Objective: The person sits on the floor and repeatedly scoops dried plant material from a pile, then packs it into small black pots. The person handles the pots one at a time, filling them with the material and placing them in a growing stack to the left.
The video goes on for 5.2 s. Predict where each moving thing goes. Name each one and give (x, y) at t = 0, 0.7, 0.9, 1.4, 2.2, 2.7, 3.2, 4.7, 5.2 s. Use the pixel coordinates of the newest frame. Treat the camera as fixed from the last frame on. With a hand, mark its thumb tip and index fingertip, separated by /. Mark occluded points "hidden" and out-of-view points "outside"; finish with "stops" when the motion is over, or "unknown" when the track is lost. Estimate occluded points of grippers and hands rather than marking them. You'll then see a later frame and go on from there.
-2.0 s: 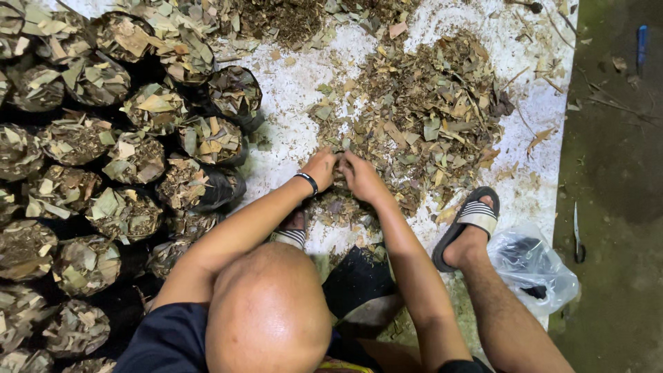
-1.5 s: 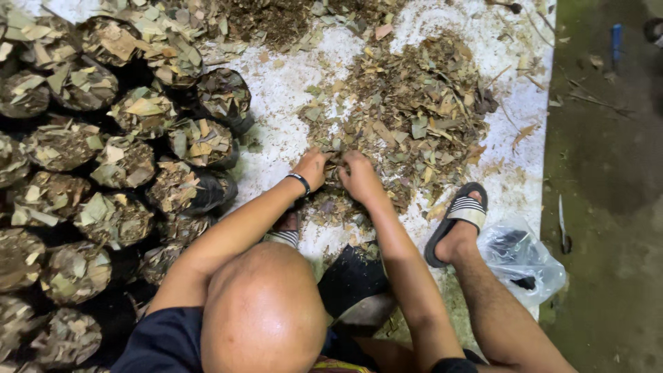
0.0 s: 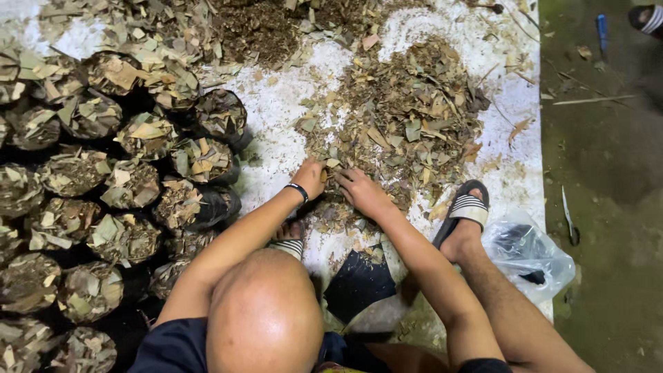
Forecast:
left hand: (320, 178)/(326, 166) (321, 180)/(327, 160) (321, 184)/(327, 161) (321, 181)/(327, 163) (319, 169)/(332, 165) (307, 175)/(302, 170) (307, 180)/(306, 182) (319, 186)/(312, 160) (319, 188)/(304, 178)
right hand: (339, 189)/(334, 173) (333, 187)/(324, 173) (339, 180)/(334, 170) (345, 197)/(327, 182) (341, 190)/(328, 176) (344, 183)/(330, 171) (341, 189)/(313, 181) (335, 200)/(319, 190) (343, 182)/(349, 162)

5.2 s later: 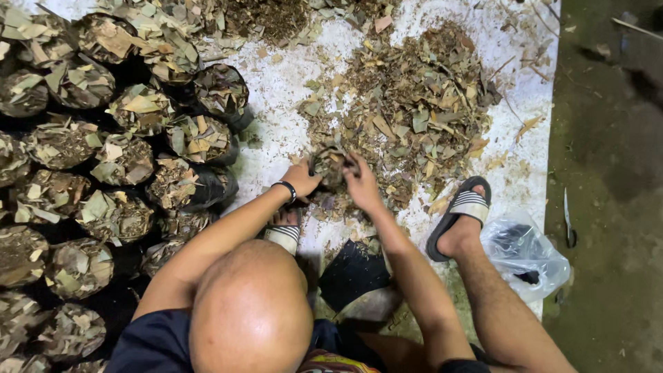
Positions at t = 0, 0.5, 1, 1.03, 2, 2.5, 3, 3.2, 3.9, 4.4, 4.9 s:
left hand: (319, 177)/(305, 165) (324, 155)/(324, 151) (319, 162)/(319, 147) (319, 161)/(319, 148) (318, 162)/(311, 154) (317, 167)/(313, 170) (323, 161)/(323, 150) (326, 155)/(331, 143) (325, 149)/(329, 144) (310, 166)/(310, 161) (322, 182)/(323, 175)
right hand: (344, 173)/(352, 152) (349, 204)/(372, 161) (368, 192)/(362, 171) (368, 188)/(364, 169) (341, 188)/(327, 152) (344, 190)/(327, 168) (345, 195)/(331, 169) (341, 175)/(341, 151) (331, 172)/(330, 168) (341, 167)/(339, 160) (335, 193)/(325, 168)

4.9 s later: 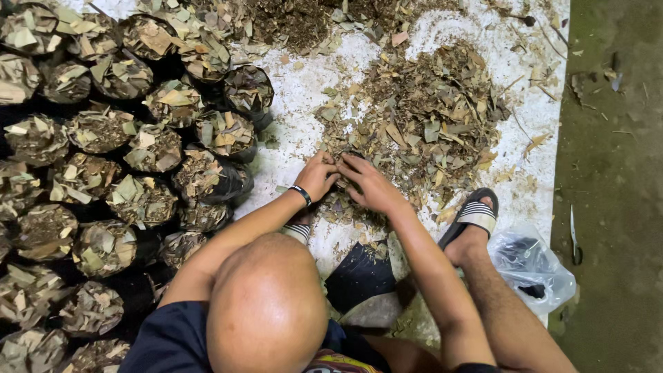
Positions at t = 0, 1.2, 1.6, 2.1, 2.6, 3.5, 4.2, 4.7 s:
left hand: (337, 176)/(339, 170) (325, 168)/(320, 165) (329, 175)/(320, 175) (326, 175)/(320, 170) (319, 161)/(321, 159) (332, 168)/(333, 156) (339, 175)/(349, 164) (339, 173)/(344, 159)
right hand: (350, 187)/(342, 162) (342, 179)/(346, 151) (338, 189)/(325, 160) (335, 178)/(327, 158) (339, 184)/(331, 161) (362, 171)/(359, 157) (362, 183)/(363, 166) (357, 185)/(358, 177)

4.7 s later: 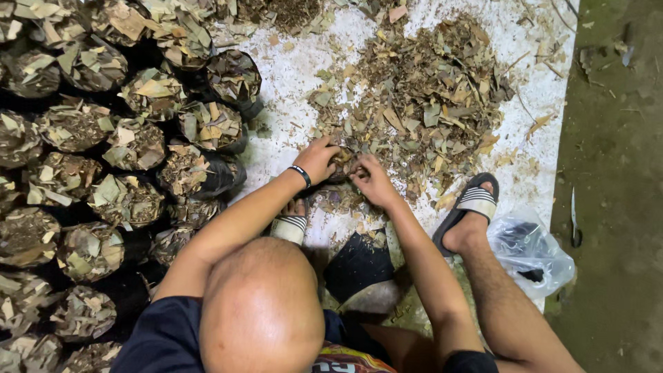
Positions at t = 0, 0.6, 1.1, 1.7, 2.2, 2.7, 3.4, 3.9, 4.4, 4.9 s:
black plastic pot filled with dried leaves: (343, 164) (331, 160) (294, 149) (156, 211) (156, 205) (162, 203) (157, 200) (148, 201) (148, 201) hidden
empty black plastic planting bag: (358, 266) (358, 266) hidden hidden hidden hidden hidden hidden (339, 269) (365, 267)
left hand: (333, 168)/(339, 154) (301, 154)/(302, 143) (287, 201)/(249, 157) (169, 236)/(103, 229) (160, 237)/(91, 224) (164, 233)/(100, 218) (161, 224)/(94, 216) (164, 238)/(95, 238) (238, 203)/(230, 193) (396, 133)/(401, 110)
right hand: (352, 180)/(354, 171) (320, 185)/(353, 151) (281, 185)/(297, 144) (185, 240)/(165, 210) (167, 221)/(150, 203) (107, 178)/(100, 178) (89, 186)/(71, 186) (272, 184)/(268, 174) (348, 269)/(340, 238) (358, 247)/(353, 238)

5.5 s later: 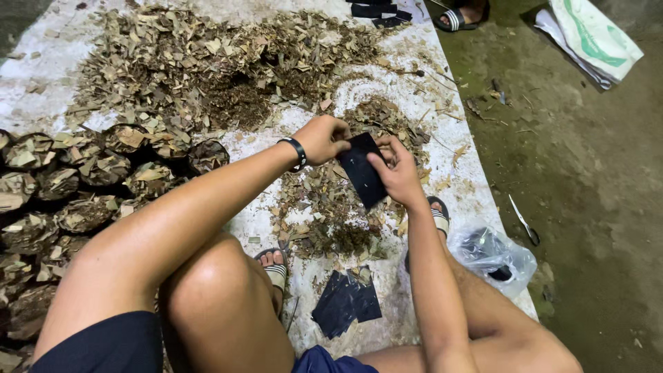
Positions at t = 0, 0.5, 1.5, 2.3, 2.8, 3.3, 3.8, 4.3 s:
empty black plastic planting bag: (364, 169) (354, 160) (351, 164) (348, 170) (339, 178) (344, 160) (341, 164) (346, 157)
left hand: (347, 147)/(345, 141) (327, 152)/(327, 145) (353, 184)/(343, 164) (350, 186)/(353, 156) (337, 173)/(337, 160) (326, 161)/(324, 152) (317, 159)/(325, 143) (321, 152)/(332, 144)
right hand: (368, 157)/(371, 147) (374, 171)/(373, 166) (347, 167)/(350, 172) (351, 175)/(347, 176) (345, 175)/(346, 184) (352, 176)/(358, 172) (360, 177)/(365, 168) (370, 173)/(376, 162)

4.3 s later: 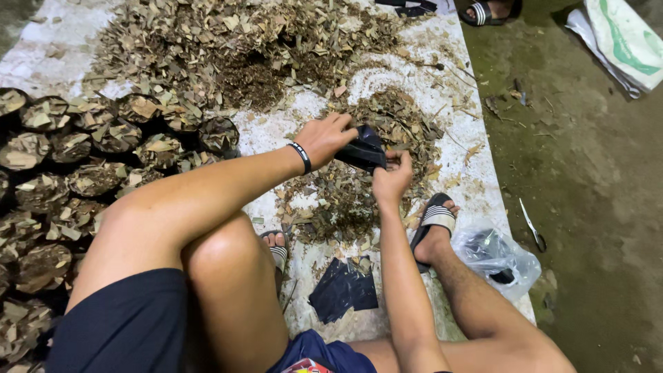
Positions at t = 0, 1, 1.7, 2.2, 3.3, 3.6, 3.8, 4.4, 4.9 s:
empty black plastic planting bag: (362, 150) (343, 172) (327, 186) (333, 171) (334, 167) (334, 161) (338, 164) (332, 180) (308, 185)
left hand: (337, 143)/(349, 135) (339, 168)/(341, 156) (331, 173)/(336, 168) (325, 163)/(326, 155) (324, 160)/(327, 151) (328, 159)/(334, 144) (331, 165)/(340, 151) (321, 176)/(328, 167) (307, 170)/(311, 169)
right hand: (384, 168)/(391, 158) (353, 174)/(355, 173) (345, 189)/(344, 182) (339, 181)/(348, 166) (343, 179)/(349, 164) (341, 174)/(348, 159) (329, 195)/(333, 179) (321, 201)/(316, 195) (356, 171)/(370, 159)

